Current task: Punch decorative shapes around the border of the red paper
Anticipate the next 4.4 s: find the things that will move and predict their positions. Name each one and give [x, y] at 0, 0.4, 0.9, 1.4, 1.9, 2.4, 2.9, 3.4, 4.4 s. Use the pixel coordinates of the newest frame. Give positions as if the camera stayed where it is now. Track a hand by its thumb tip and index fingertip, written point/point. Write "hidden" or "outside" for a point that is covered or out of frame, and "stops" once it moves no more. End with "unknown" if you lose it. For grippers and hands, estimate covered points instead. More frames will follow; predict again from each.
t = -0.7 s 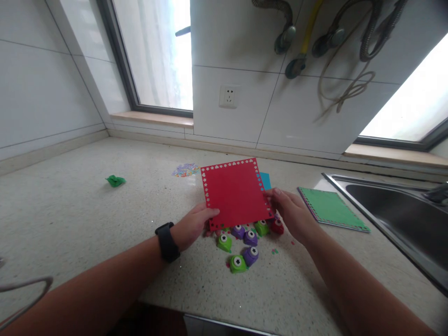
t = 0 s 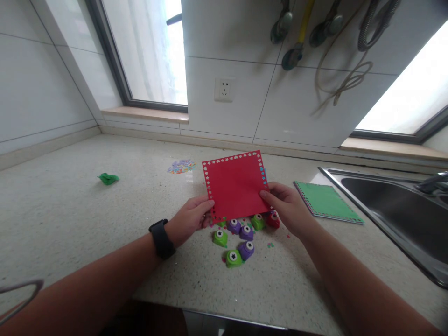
right hand: [259, 192]/[258, 194] [262, 191]/[262, 193] [261, 191]/[261, 193] [261, 191]/[261, 194] [261, 192]/[259, 195] [271, 185]/[261, 188] [273, 183]/[261, 188] [271, 185]/[262, 192] [275, 193]/[264, 191]

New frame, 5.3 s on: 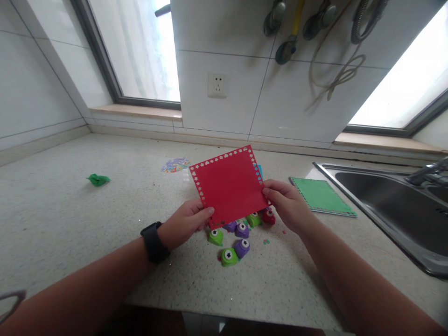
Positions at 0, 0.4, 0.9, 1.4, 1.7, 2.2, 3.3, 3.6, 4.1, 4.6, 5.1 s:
red paper sheet: [228, 186] [219, 176] [212, 173] [210, 171] [209, 171] [207, 171] [218, 176] [217, 178] [215, 177] stops
green craft punch: [253, 219] [253, 219] [254, 216] [262, 184] [263, 182] [267, 184] [246, 199] [237, 206] [233, 212] stops
left hand: [215, 209]/[209, 219] [210, 199]/[204, 212] [212, 200]/[206, 212] [216, 204]/[205, 219] [215, 204]/[206, 218] [214, 204]/[201, 224] [215, 206]/[205, 224] [216, 208]/[211, 228] [217, 211]/[210, 231] [217, 211]/[210, 232] [216, 211]/[207, 232]
right hand: [261, 189]/[257, 191] [263, 191]/[263, 195] [256, 221]/[258, 215] [263, 189]/[263, 181] [264, 186]/[265, 181] [262, 193]/[268, 180] [244, 200]/[238, 199] [234, 206]/[231, 211] [228, 210]/[225, 212] stops

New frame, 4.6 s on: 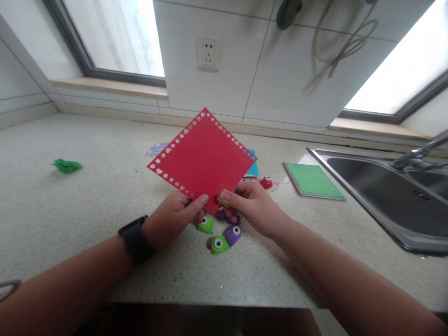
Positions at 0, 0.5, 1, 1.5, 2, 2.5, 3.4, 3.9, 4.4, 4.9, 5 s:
red paper sheet: [203, 159] [203, 159] [203, 158] [200, 155] [199, 158] [199, 160] [196, 158] [188, 158] [170, 172] [166, 176] [166, 176]
green craft punch: [223, 199] [222, 198] [222, 198] [225, 195] [246, 188] [244, 206] stops
purple craft punch: hidden hidden hidden hidden hidden hidden [250, 186] [277, 154] [285, 172] [275, 177] [274, 177]
left hand: [206, 197]/[199, 220] [205, 198]/[195, 220] [205, 199]/[193, 221] [205, 195]/[193, 220] [203, 192]/[193, 218] [203, 193]/[191, 218] [203, 192]/[190, 219] [206, 189]/[189, 217] [204, 190]/[187, 216] stops
right hand: [217, 197]/[217, 201] [216, 198]/[216, 202] [215, 204]/[215, 202] [221, 194]/[222, 199] [242, 186]/[242, 190] [243, 205]/[250, 204] [238, 189]/[239, 186] [286, 159]/[287, 148] [279, 190]/[309, 161] [272, 194]/[294, 168] [271, 195]/[292, 168]

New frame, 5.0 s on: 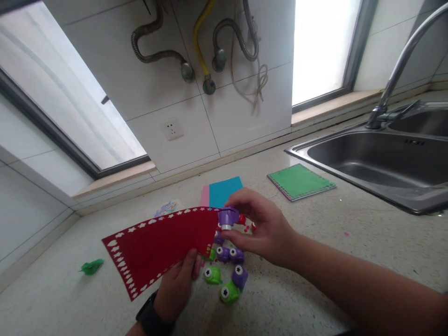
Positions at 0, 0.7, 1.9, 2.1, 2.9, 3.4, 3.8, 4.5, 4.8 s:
red paper sheet: [162, 245] [182, 230] [185, 218] [184, 217] [184, 217] [183, 216] [181, 217] [180, 219] [176, 218]
purple craft punch: [227, 217] [223, 222] [212, 239] [211, 240] [212, 240] [216, 233] [229, 212] [234, 224] [234, 227]
right hand: [224, 237]/[228, 210] [216, 231]/[221, 224] [204, 241]/[211, 243] [204, 243]/[212, 243] [205, 248]/[210, 242] [207, 233]/[216, 235] [223, 210]/[228, 215] [228, 228]/[236, 224] [229, 231]/[237, 228]

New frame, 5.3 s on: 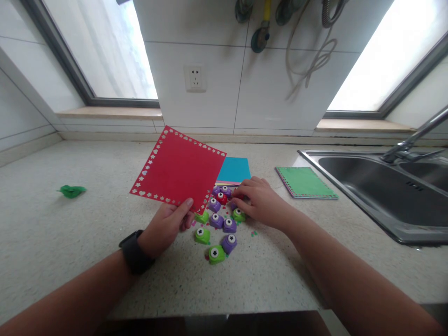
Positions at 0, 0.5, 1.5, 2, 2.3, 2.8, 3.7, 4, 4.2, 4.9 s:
red paper sheet: [180, 171] [180, 171] [180, 179] [171, 189] [169, 193] [174, 194] [191, 178] stops
purple craft punch: [230, 225] [230, 221] [259, 167] [261, 179] [259, 181] [251, 183] [226, 199] [224, 200] stops
left hand: [194, 199]/[186, 228] [195, 199]/[184, 229] [198, 203]/[186, 230] [195, 206]/[183, 231] [195, 208]/[183, 232] [197, 209]/[184, 232] [200, 212]/[182, 235] stops
right hand: [233, 201]/[233, 201] [228, 225]/[225, 218] [262, 173]/[262, 161] [252, 192]/[266, 173] [249, 194]/[262, 172] [244, 193]/[245, 178] [222, 197]/[223, 205] [220, 198]/[222, 206] stops

